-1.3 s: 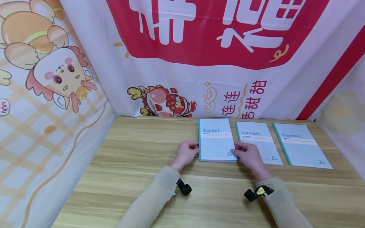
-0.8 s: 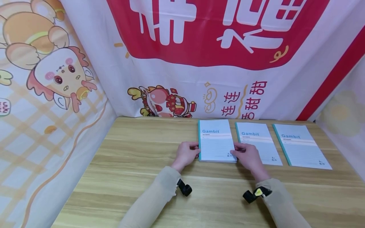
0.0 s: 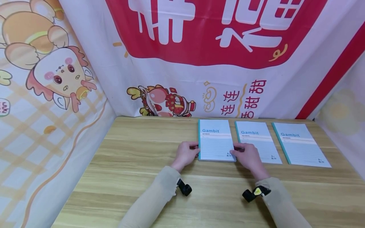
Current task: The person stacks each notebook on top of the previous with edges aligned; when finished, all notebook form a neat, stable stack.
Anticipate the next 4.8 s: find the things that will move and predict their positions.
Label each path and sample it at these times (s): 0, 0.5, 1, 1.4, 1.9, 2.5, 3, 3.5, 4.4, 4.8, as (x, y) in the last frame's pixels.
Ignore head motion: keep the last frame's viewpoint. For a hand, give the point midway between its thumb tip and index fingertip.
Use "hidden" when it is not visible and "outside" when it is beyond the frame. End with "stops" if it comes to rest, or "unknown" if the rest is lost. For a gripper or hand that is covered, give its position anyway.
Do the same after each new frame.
light blue Gambit notebook: (257, 141) (257, 141) (257, 141) (257, 141) (257, 141) (257, 141) (256, 141) (256, 142) (256, 147) (257, 151)
left hand: (197, 145) (197, 145) (197, 146) (197, 143) (204, 141) (243, 159) (255, 168) (257, 168) (256, 178) (257, 184)
right hand: (229, 146) (228, 146) (228, 146) (233, 141) (253, 139) (264, 148) (264, 157) (263, 158) (264, 164) (265, 169)

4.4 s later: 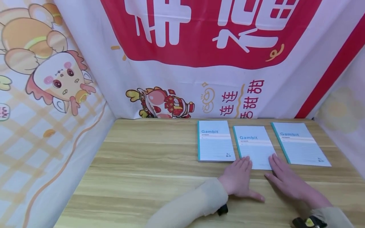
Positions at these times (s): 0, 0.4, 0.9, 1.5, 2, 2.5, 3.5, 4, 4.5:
light blue Gambit notebook: (255, 147) (256, 151) (256, 155) (256, 156) (257, 157) (257, 157) (257, 158) (259, 157) (259, 155)
left hand: (256, 178) (256, 184) (257, 191) (256, 190) (250, 168) (247, 166) (243, 165) stops
right hand: (263, 164) (264, 169) (265, 174) (265, 175) (271, 161) stops

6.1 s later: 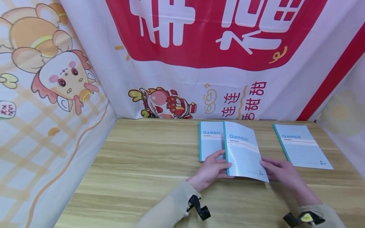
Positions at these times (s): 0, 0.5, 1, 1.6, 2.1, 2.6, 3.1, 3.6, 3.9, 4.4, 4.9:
light blue Gambit notebook: (245, 150) (241, 151) (238, 150) (231, 147) (227, 142) (224, 138) (221, 134) (219, 135) (218, 137) stops
left hand: (228, 157) (222, 159) (218, 158) (210, 155) (204, 148) (201, 143) (199, 139) (198, 139) (198, 140) (198, 143) (198, 144)
right hand: (258, 159) (257, 157) (253, 155) (247, 151) (243, 146) (239, 142) (235, 138) (232, 139) (232, 139) stops

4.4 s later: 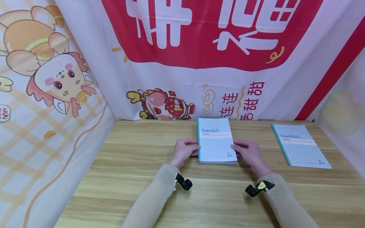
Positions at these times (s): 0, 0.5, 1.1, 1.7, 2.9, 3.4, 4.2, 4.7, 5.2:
left hand: (197, 144) (197, 145) (197, 144) (196, 145) (197, 145) (197, 145) (194, 138) (211, 146) (232, 161)
right hand: (230, 141) (229, 142) (229, 142) (229, 142) (229, 143) (229, 144) (240, 139) (253, 143) (270, 149)

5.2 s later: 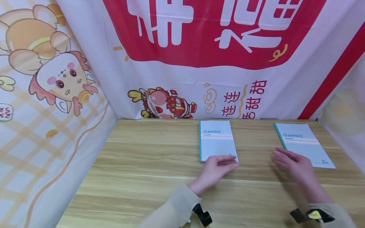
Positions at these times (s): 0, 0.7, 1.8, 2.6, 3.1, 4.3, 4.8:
light blue Gambit notebook: (303, 145) (303, 145) (302, 144) (301, 144) (298, 146) (287, 152) (287, 152)
left hand: (234, 161) (265, 182) (304, 176) (303, 177) (299, 180) (288, 187) (279, 164)
right hand: (273, 149) (305, 154) (320, 159) (308, 163) (304, 165) (297, 171) (300, 162)

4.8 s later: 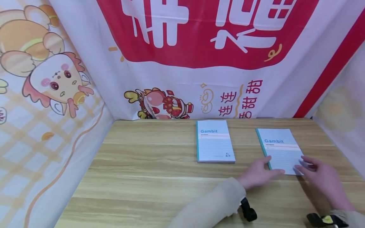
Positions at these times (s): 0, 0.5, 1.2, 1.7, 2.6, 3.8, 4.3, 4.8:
light blue Gambit notebook: (283, 151) (283, 151) (284, 152) (282, 154) (279, 153) (268, 147) (262, 147) (258, 146)
left hand: (275, 163) (267, 160) (271, 164) (270, 161) (264, 158) (254, 153) (246, 155) (241, 154)
right hand: (295, 161) (303, 160) (302, 162) (300, 164) (295, 166) (282, 160) (278, 159) (275, 155)

